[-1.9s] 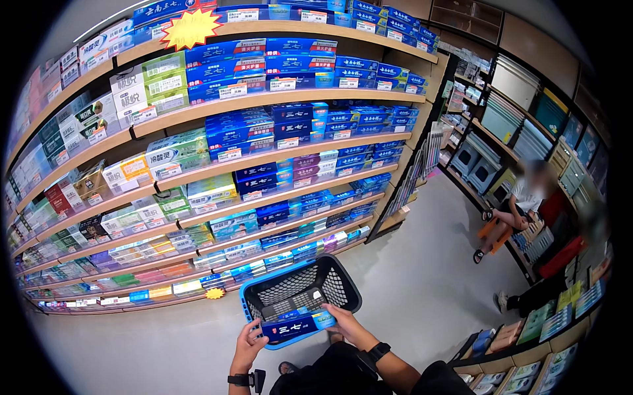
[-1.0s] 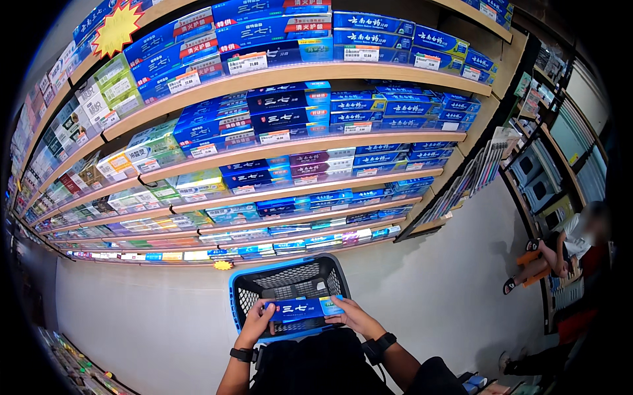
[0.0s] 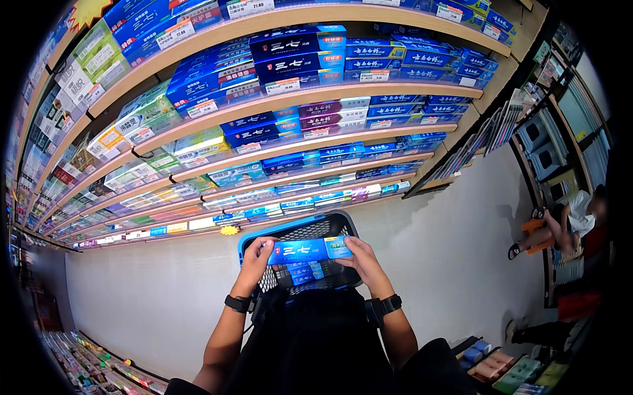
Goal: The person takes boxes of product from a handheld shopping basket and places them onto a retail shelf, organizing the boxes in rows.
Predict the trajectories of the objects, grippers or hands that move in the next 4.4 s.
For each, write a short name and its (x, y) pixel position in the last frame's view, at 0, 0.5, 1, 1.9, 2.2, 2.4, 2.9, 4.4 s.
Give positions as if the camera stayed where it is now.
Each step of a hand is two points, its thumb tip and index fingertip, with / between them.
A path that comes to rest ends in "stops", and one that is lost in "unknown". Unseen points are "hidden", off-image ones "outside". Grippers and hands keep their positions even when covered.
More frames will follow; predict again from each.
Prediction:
blue Sanqi toothpaste box with light-blue end: (310, 250) (294, 252) (293, 252) (287, 253) (288, 253) (288, 253) (289, 253) (299, 255)
left hand: (271, 241)/(278, 242) (254, 241)/(268, 250) (265, 255)/(266, 251) (251, 253)/(254, 247) (252, 251)/(254, 245) (251, 252)/(256, 246) (251, 249)/(257, 248) (261, 250)/(267, 252)
right hand: (348, 239)/(339, 241) (334, 238)/(326, 243) (329, 241)/(325, 240) (317, 255)/(318, 238) (317, 253)/(318, 238) (319, 250)/(320, 239) (320, 247)/(321, 239) (328, 242)/(328, 241)

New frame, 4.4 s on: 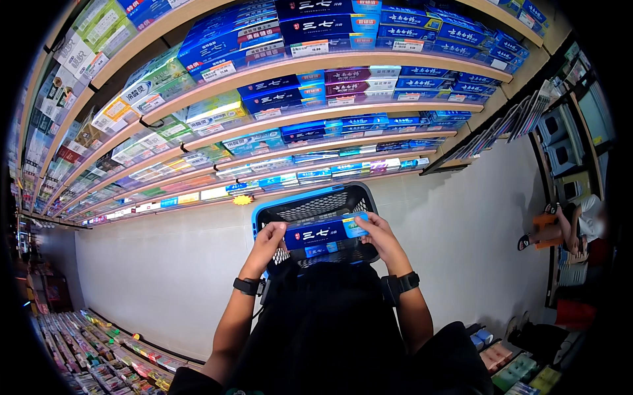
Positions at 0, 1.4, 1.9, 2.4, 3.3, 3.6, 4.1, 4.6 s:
blue Sanqi toothpaste box with light-blue end: (325, 232) (371, 228) (381, 233) (391, 233) (387, 241) (387, 242) (389, 244) (386, 249)
left hand: (284, 225)/(290, 228) (338, 223)/(334, 222) (359, 245)/(347, 235) (378, 242)/(361, 231) (376, 251)/(359, 241) (374, 253)/(357, 244) (374, 255)/(359, 246) (371, 261)/(353, 251)
right hand: (357, 219)/(355, 218) (402, 220)/(395, 218) (407, 222)/(401, 214) (415, 226)/(411, 220) (412, 231)/(411, 221) (413, 232)/(411, 221) (415, 235)/(414, 224) (414, 244)/(414, 231)

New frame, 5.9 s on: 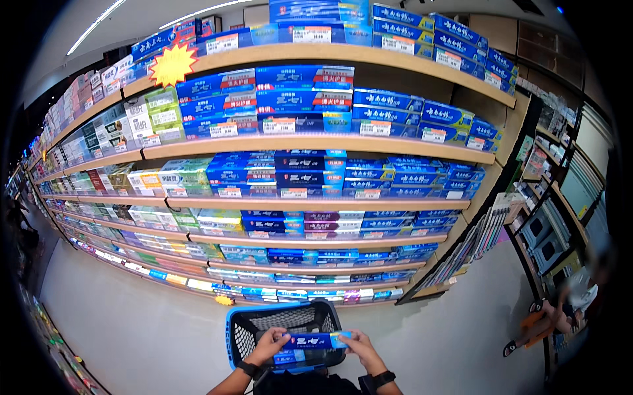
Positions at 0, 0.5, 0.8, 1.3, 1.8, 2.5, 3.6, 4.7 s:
blue Sanqi toothpaste box with light-blue end: (316, 341) (312, 302) (311, 304) (298, 323) (277, 320) (259, 313) (237, 308) (285, 316)
left hand: (289, 337)/(285, 330) (273, 295)/(276, 290) (273, 297)/(276, 297) (261, 306)/(271, 315) (241, 304)/(253, 312) (228, 290)/(237, 300) (208, 289)/(215, 294) (257, 303)/(257, 304)
right hand: (339, 336)/(344, 330) (350, 292)/(348, 287) (347, 295)/(345, 294) (326, 315)/(327, 325) (305, 314)/(313, 329) (284, 311)/(289, 322) (253, 318)/(270, 305) (304, 330)/(311, 307)

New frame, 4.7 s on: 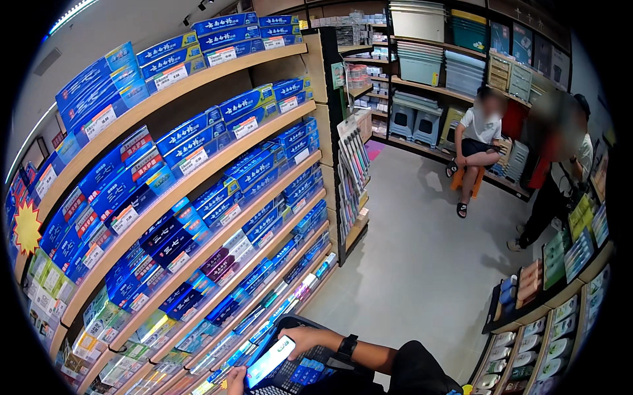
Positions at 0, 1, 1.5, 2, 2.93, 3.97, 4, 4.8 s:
blue Sanqi toothpaste box with light-blue end: (270, 361) (298, 355) (217, 389) outside hidden hidden hidden hidden
left hand: (244, 371)/(246, 371) (306, 370)/(289, 355) outside/(209, 391) outside outside outside outside outside
right hand: (292, 359)/(279, 339) (315, 355)/(295, 340) (151, 308)/(149, 299) unknown

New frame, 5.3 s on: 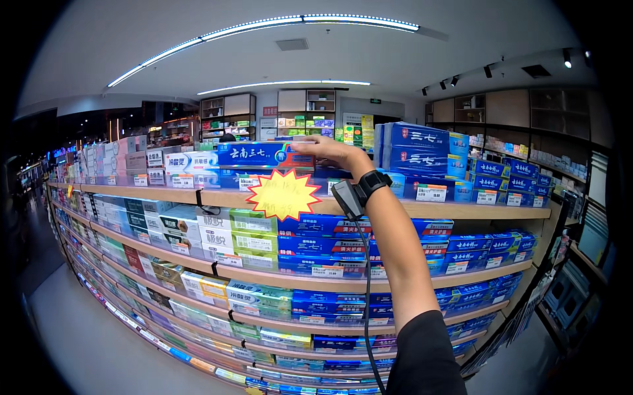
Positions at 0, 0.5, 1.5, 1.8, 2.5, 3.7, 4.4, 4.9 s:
blue Yunnan Sanqi toothpaste box with red end: (265, 154) (267, 154) (271, 136) (260, 146) (272, 146) (262, 150) (293, 122) (329, 150)
left hand: outside outside outside/(204, 389) (198, 388)/(195, 375) (198, 393)/(195, 380) (201, 392)/(197, 379) (197, 387)/(191, 374) (156, 333)/(145, 316)
right hand: (294, 145)/(303, 141) (287, 166)/(296, 142) (276, 141)/(291, 137) (264, 139)/(280, 139) (281, 140)/(293, 139) (269, 145)/(284, 140) (312, 109)/(320, 113) (333, 141)/(357, 138)

